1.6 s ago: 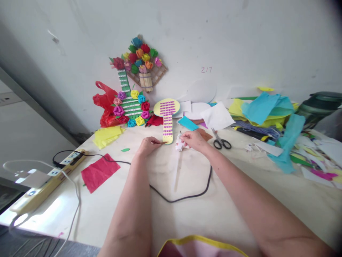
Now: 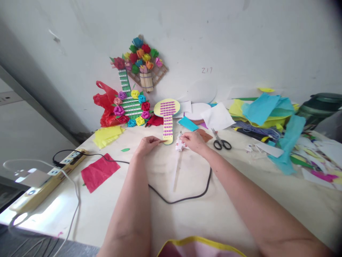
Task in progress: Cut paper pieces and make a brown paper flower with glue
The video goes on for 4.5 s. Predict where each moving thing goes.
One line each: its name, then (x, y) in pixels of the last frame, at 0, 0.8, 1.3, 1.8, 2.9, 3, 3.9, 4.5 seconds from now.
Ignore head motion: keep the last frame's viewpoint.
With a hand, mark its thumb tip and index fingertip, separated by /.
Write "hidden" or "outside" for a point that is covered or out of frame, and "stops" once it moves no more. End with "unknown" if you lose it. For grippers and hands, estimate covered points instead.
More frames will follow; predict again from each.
brown paper sheet: (205, 135) (205, 135) (205, 135) (205, 135) (205, 135) (205, 135) (208, 120) (184, 131)
left hand: (160, 142)/(160, 142) (160, 140)/(159, 139) (161, 141)/(158, 137) (161, 141)/(159, 141) (156, 136)/(157, 138) (155, 135)/(156, 137) (157, 134)/(154, 126) unknown
right hand: (182, 137)/(183, 143) (181, 138)/(183, 144) (183, 136)/(184, 142) (185, 135)/(185, 139) (210, 131)/(208, 130) (209, 133)/(208, 131) (211, 124)/(209, 124) (185, 131)/(183, 132)

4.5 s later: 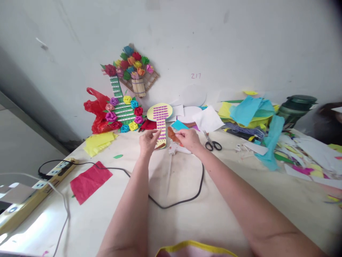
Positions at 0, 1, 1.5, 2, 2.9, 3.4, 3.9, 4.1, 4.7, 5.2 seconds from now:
brown paper sheet: (174, 136) (174, 149) (171, 150) (169, 149) (167, 147) (167, 148) (167, 147) (167, 147) (168, 147) (165, 154)
thin white stick: hidden hidden hidden hidden hidden (187, 129) (176, 129) (175, 130) (175, 130) (174, 138)
right hand: (177, 134)/(175, 136) (178, 133)/(179, 135) (177, 136)/(179, 139) (176, 133)/(178, 140) (196, 142)/(192, 142) (189, 131)/(188, 131) (179, 132)/(175, 127) (177, 135)/(174, 128) (175, 132)/(177, 132) (176, 141)/(175, 141)

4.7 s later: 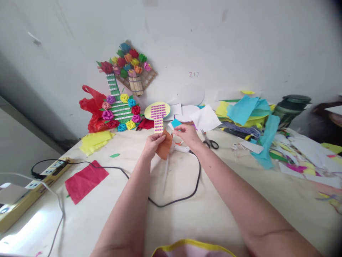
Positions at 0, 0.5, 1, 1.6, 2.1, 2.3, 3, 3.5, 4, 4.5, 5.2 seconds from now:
brown paper sheet: (165, 146) (162, 153) (163, 143) (166, 129) (168, 137) (165, 139) (166, 140) (166, 139) (168, 139) stops
thin white stick: (172, 128) (171, 137) (174, 129) (172, 126) (171, 129) (168, 132) (169, 134) (169, 134) (169, 137) (169, 139) (170, 140)
left hand: (166, 137)/(167, 137) (166, 146)/(168, 147) (156, 129)/(157, 132) (166, 129)/(166, 131) (166, 132)/(164, 133) (166, 133)/(165, 135) (167, 138)/(169, 136) (167, 140)/(169, 137) (167, 140)/(169, 138) (167, 142)/(168, 140) (168, 138)/(169, 139)
right hand: (173, 131)/(174, 131) (173, 139)/(172, 140) (174, 134)/(176, 136) (171, 130)/(173, 132) (173, 133)/(173, 134) (170, 135)/(170, 135) (170, 137)/(170, 138) (171, 137)/(171, 138) (173, 138)/(171, 138) (173, 140)/(172, 141) (172, 140)/(171, 139)

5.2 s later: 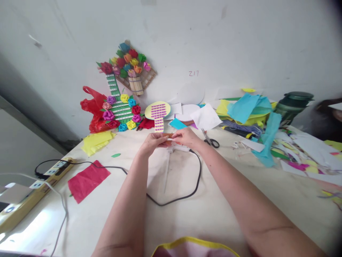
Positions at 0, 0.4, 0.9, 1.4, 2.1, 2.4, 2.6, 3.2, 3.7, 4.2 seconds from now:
left hand: (168, 138)/(170, 138) (166, 134)/(168, 136) (166, 135)/(170, 133) (167, 134)/(169, 132) (166, 134)/(168, 133) (165, 134)/(167, 134) (166, 134)/(167, 134) (167, 136)/(170, 136) (167, 136)/(170, 135) (163, 128)/(166, 136)
right hand: (172, 139)/(172, 139) (176, 127)/(175, 136) (171, 134)/(173, 136) (171, 132)/(174, 135) (173, 130)/(175, 135) (177, 127)/(172, 134) (177, 127)/(172, 134) (172, 132)/(176, 136) stops

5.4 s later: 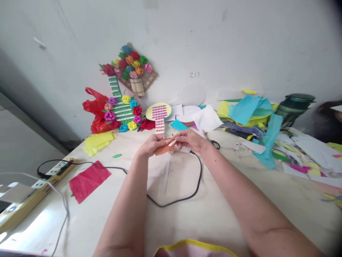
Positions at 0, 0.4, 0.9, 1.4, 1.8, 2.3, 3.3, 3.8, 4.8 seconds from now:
brown paper sheet: (165, 148) (169, 145) stops
thin white stick: (172, 143) (172, 134) (169, 137) (170, 139) (175, 137) (173, 140) stops
right hand: (176, 139)/(173, 139) (175, 131)/(176, 132) (173, 134)/(175, 136) (172, 135)/(174, 138) (181, 124)/(177, 130) (176, 137)/(176, 138) stops

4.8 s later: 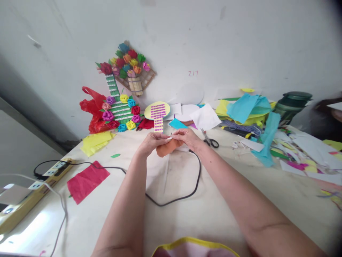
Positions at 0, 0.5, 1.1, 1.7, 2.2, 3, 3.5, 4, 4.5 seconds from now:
right hand: (173, 137)/(173, 136) (173, 136)/(173, 135) (175, 133)/(173, 135) (175, 129)/(173, 135) (174, 137)/(172, 136) stops

